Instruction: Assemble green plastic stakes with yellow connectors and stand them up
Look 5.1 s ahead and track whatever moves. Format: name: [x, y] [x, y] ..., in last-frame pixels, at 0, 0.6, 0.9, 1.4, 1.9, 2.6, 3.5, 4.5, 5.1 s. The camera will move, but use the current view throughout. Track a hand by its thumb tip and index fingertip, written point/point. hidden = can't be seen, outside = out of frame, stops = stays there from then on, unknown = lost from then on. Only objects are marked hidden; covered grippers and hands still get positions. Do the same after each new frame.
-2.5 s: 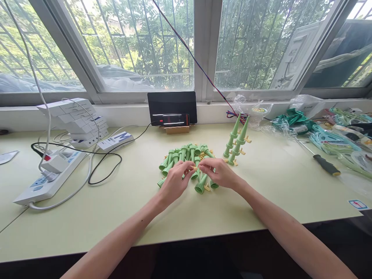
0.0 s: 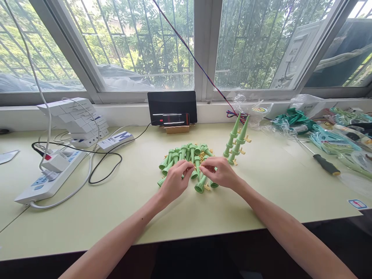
green plastic stake: [202, 182] [203, 180] [202, 180] [201, 179] [190, 168] stops
yellow connector: [200, 166] [201, 162] [201, 161] [202, 161] [202, 157] [195, 163] stops
left hand: [192, 168]/[195, 171] [204, 185]/[201, 184] [206, 192]/[207, 187] [204, 192]/[208, 186] [196, 173]/[198, 165] stops
right hand: [202, 168]/[203, 173] [203, 165]/[203, 169] [203, 164]/[204, 169] [204, 162]/[203, 165] [205, 161]/[202, 162] [202, 167]/[198, 169] [204, 163]/[200, 165] [201, 164]/[199, 164] [201, 165]/[199, 166]

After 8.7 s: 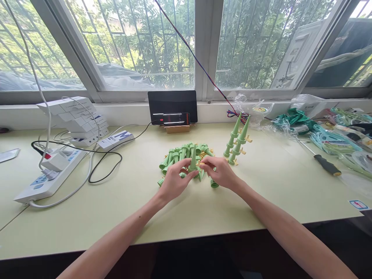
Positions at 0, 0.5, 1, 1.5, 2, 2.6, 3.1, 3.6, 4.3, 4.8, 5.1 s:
left hand: [197, 170]/[197, 164] [197, 171]/[198, 163] [197, 171]/[198, 163] [199, 171]/[197, 172] [199, 169]/[198, 174] [199, 172]/[199, 171] [197, 169]/[197, 168] [198, 171]/[198, 167] [198, 169]/[197, 166] [199, 171]/[199, 169] [197, 168]/[196, 167]

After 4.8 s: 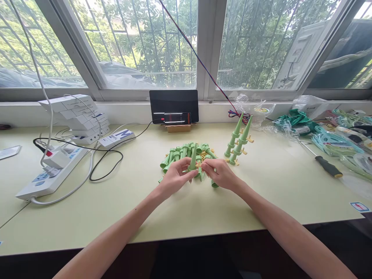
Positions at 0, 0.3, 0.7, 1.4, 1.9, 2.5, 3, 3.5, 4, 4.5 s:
right hand: [203, 165]/[208, 174] [201, 166]/[201, 166] [203, 166]/[204, 171] [200, 168]/[200, 168] [201, 167]/[202, 170] [202, 166]/[204, 174] [201, 167]/[202, 169] [202, 167]/[205, 174] [201, 167]/[202, 173] [201, 169]/[199, 171]

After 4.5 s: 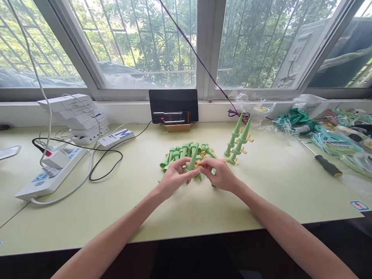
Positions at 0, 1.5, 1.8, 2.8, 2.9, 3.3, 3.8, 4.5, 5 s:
green plastic stake: [193, 160] [193, 158] [194, 157] [194, 158] [194, 158] [194, 159] [198, 165] [215, 151] [223, 144]
right hand: [200, 169]/[199, 170] [200, 168]/[200, 173] [199, 168]/[198, 168] [200, 168]/[200, 170] [200, 168]/[200, 170] [200, 167]/[199, 168] [199, 165]/[201, 163] [216, 149]/[217, 149] [222, 145]/[220, 144]

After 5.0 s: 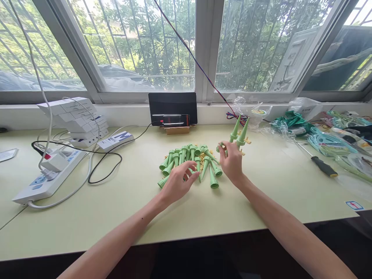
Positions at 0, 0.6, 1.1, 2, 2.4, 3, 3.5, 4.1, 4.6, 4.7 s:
green plastic stake: [221, 146] [209, 137] [212, 142] [215, 148] [218, 146] stops
right hand: [221, 147]/[218, 146] [210, 138]/[207, 130] unknown

